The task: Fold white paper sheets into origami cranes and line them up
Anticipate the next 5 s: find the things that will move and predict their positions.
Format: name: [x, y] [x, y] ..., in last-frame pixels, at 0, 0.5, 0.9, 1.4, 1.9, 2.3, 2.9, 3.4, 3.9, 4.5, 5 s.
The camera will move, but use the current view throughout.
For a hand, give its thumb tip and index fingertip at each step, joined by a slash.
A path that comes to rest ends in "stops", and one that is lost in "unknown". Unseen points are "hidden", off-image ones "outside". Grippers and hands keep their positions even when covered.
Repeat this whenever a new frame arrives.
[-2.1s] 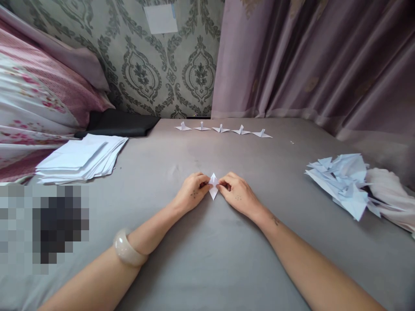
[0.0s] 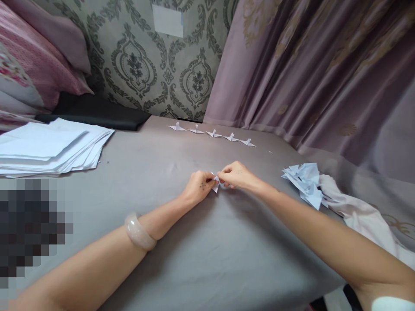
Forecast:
left hand: [216, 182]/[218, 186] [218, 181]/[218, 187] [218, 180]/[218, 183] [218, 179]/[219, 182] [220, 180]/[219, 185] [215, 174]/[214, 179] [205, 177]/[211, 176] [211, 182]/[210, 178] [213, 179]/[213, 181] [213, 179]/[215, 180] [216, 180]/[218, 181]

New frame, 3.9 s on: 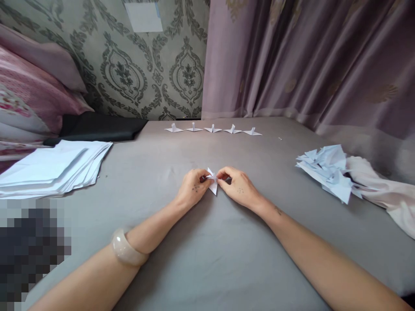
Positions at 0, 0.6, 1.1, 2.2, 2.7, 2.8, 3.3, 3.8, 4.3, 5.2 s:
white origami crane: [213, 181] [212, 182] [212, 181] [213, 179] [213, 179] [214, 179] [213, 179] [212, 179] [212, 181] [211, 159]
left hand: [211, 180]/[212, 182] [212, 180]/[214, 181] [215, 181]/[218, 181] [215, 181]/[219, 181] [215, 182]/[219, 182] [215, 181]/[218, 182] [213, 180]/[216, 183] [212, 178]/[214, 181] [207, 181]/[205, 183] [207, 161]/[203, 165]
right hand: [220, 180]/[217, 179] [216, 178]/[215, 182] [216, 177]/[221, 184] [217, 179]/[221, 183] [217, 180]/[220, 183] [219, 180]/[221, 182] [219, 177]/[220, 178] [217, 178]/[212, 179] [227, 170]/[223, 165] [263, 187]/[255, 186]

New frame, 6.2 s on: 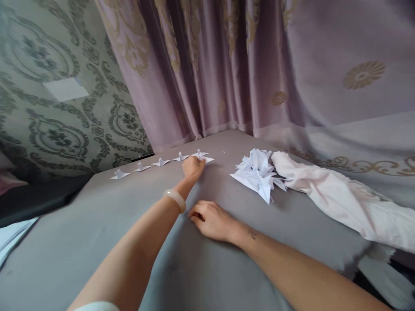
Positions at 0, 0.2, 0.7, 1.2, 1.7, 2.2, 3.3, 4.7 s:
white origami crane: [205, 160] [214, 156] stops
creased white paper square: [253, 181] [253, 181] [253, 181] [253, 181] [248, 170] [237, 163] [184, 195] [144, 227]
left hand: [204, 160]/[201, 165] [215, 156]/[211, 160] [218, 157]/[214, 160] [222, 172]/[229, 164] [235, 170]/[236, 170] [226, 162]/[226, 166] [176, 191]/[173, 189] [143, 219]/[152, 212]
right hand: [195, 217]/[189, 221] [196, 218]/[193, 222] [198, 223]/[196, 221] [200, 222]/[197, 224] [199, 220]/[196, 225] [198, 216]/[198, 223] [200, 190]/[196, 193] [150, 210]/[157, 217]

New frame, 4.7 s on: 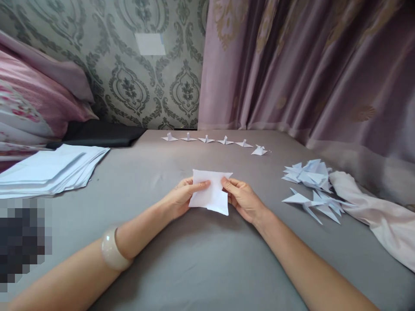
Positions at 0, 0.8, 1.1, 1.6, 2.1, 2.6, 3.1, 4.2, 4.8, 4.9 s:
left hand: [212, 184]/[214, 181] [211, 182]/[217, 179] [205, 179]/[208, 184] [202, 186]/[207, 183] [197, 205]/[206, 203] [205, 206]/[201, 205] [201, 187]/[196, 197] [192, 197]/[205, 190] [201, 193]/[203, 190] [200, 192]/[203, 192]
right hand: [222, 179]/[220, 187] [218, 182]/[221, 183] [221, 182]/[224, 182] [220, 186]/[216, 186] [222, 191]/[213, 193] [217, 208]/[213, 193] [220, 185]/[219, 192] [223, 192]/[207, 184] [227, 193]/[213, 185] [226, 196]/[213, 187]

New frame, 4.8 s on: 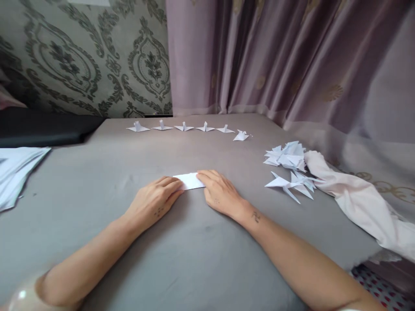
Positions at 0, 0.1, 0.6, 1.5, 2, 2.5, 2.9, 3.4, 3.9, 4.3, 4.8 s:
creased white paper square: [189, 181] [191, 182] [189, 182] [190, 193] [188, 186] [184, 180] [174, 176] [169, 175] [172, 173] stops
left hand: [183, 192]/[185, 187] [181, 191]/[185, 189] [174, 187]/[178, 187] [189, 187]/[189, 192] [184, 180]/[189, 186] [180, 176]/[177, 170] [167, 178]/[169, 171] [166, 181]/[152, 159] [174, 190]/[176, 188] [174, 183]/[177, 186] [177, 188]/[173, 180]
right hand: [211, 187]/[195, 180] [210, 191]/[196, 182] [206, 196]/[194, 187] [197, 184]/[194, 183] [194, 185]/[193, 189] [181, 179]/[191, 188] [183, 172]/[187, 177] [191, 185]/[184, 183] [190, 190]/[185, 183] [187, 184]/[186, 186] [187, 181]/[183, 183]

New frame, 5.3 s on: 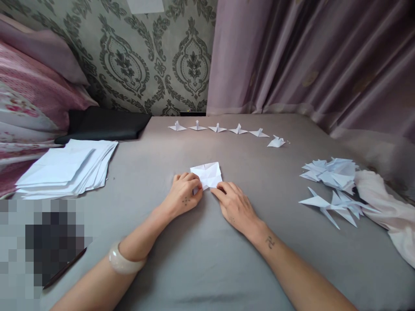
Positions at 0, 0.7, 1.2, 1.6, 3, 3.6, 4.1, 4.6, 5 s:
creased white paper square: [207, 175] [206, 177] [213, 175] [215, 174] [208, 181] [209, 182] [212, 181] [214, 182] [213, 173]
left hand: [200, 189]/[201, 191] [190, 186]/[200, 187] [209, 187]/[205, 167] [211, 191]/[217, 189] [209, 194]/[205, 198] [201, 188]/[206, 189] [213, 196]/[215, 196] [212, 201]/[222, 196] [202, 184]/[202, 172]
right hand: [223, 196]/[210, 192] [222, 197]/[207, 189] [220, 198]/[211, 191] [227, 194]/[218, 194] [223, 193]/[221, 195] [224, 199]/[214, 196] [230, 205]/[217, 200] [231, 192]/[227, 191] [229, 186]/[223, 187]

